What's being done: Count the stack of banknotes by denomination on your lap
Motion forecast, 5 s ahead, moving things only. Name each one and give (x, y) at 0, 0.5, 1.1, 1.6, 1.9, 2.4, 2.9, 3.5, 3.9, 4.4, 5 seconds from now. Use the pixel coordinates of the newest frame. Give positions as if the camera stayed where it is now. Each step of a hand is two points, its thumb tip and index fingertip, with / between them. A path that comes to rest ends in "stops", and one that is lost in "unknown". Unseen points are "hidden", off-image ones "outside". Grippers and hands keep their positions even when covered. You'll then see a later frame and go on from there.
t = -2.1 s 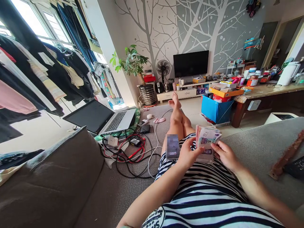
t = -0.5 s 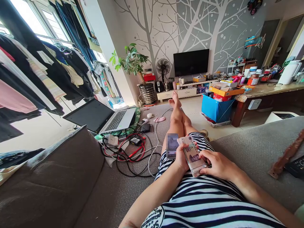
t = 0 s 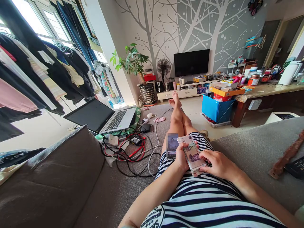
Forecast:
stack of banknotes: (192, 155) (192, 155) (192, 155) (192, 155) (194, 154) (203, 151) (207, 145) (208, 146) (205, 144) (202, 146) (201, 146)
left hand: (189, 144)/(193, 140) (188, 144)/(194, 140) (188, 143)/(187, 133) (187, 143)/(188, 134) (190, 142)/(191, 130) (200, 139)/(198, 127) (205, 143)/(208, 142) (203, 143)/(209, 146) (203, 143)/(208, 147) (202, 148)/(204, 147) (196, 144)/(201, 145)
right hand: (201, 168)/(201, 161) (202, 172)/(201, 162) (202, 168)/(201, 161) (199, 168)/(201, 160) (199, 148)/(197, 152) (204, 141)/(197, 142) (210, 146)/(207, 144) (217, 143)/(211, 144) (215, 144)/(208, 138) (208, 146)/(212, 146) (210, 147)/(209, 152)

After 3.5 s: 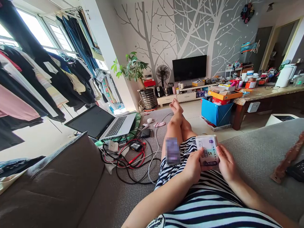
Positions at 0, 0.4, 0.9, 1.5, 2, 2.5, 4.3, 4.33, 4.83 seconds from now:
stack of banknotes: (208, 151) (205, 148) (202, 150) (201, 151) (201, 150) (203, 155) stops
left hand: (202, 148)/(209, 150) (202, 147)/(208, 151) (202, 152)/(203, 151) (195, 148)/(201, 150) (197, 149)/(202, 151) (202, 152)/(202, 149) (198, 149)/(202, 152) (198, 149)/(202, 152) (200, 150)/(204, 149)
right hand: (216, 147)/(210, 148) (214, 148)/(207, 142) (208, 150)/(212, 151) (210, 152)/(209, 156) (210, 153)/(209, 159) (211, 148)/(214, 153) (212, 152)/(212, 160) (212, 152)/(213, 160) (209, 149)/(212, 154)

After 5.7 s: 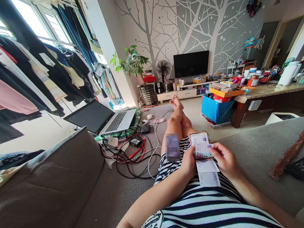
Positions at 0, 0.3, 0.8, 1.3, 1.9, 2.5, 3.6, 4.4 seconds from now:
left hand: (197, 144)/(203, 145) (198, 145)/(204, 145) (204, 148)/(209, 151) (205, 149)/(210, 153) (203, 150)/(204, 146) (198, 146)/(203, 146) stops
right hand: (210, 149)/(210, 153) (216, 148)/(211, 158) (209, 156)/(217, 157) (205, 158)/(215, 158) (208, 145)/(214, 152) (210, 148)/(209, 152) (210, 150)/(209, 154) (212, 150)/(211, 156)

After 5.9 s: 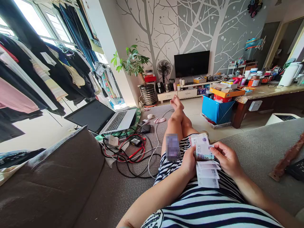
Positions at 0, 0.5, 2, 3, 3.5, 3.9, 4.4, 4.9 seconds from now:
left hand: (198, 145)/(204, 144) (198, 145)/(203, 146) (201, 148)/(204, 149) (199, 145)/(203, 146) (199, 145)/(204, 146) (199, 146)/(204, 148) (200, 147)/(202, 150) (200, 147)/(202, 151)

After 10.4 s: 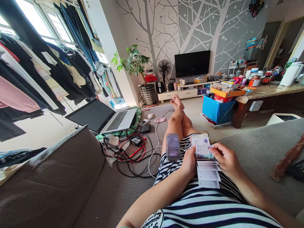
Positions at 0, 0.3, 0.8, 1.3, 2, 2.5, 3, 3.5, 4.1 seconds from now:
right hand: (210, 149)/(210, 153) (210, 149)/(208, 152) (210, 150)/(209, 153) (211, 150)/(210, 155) (212, 150)/(212, 157) (212, 149)/(213, 159) (209, 146)/(214, 153) (208, 144)/(212, 151) (211, 148)/(210, 151)

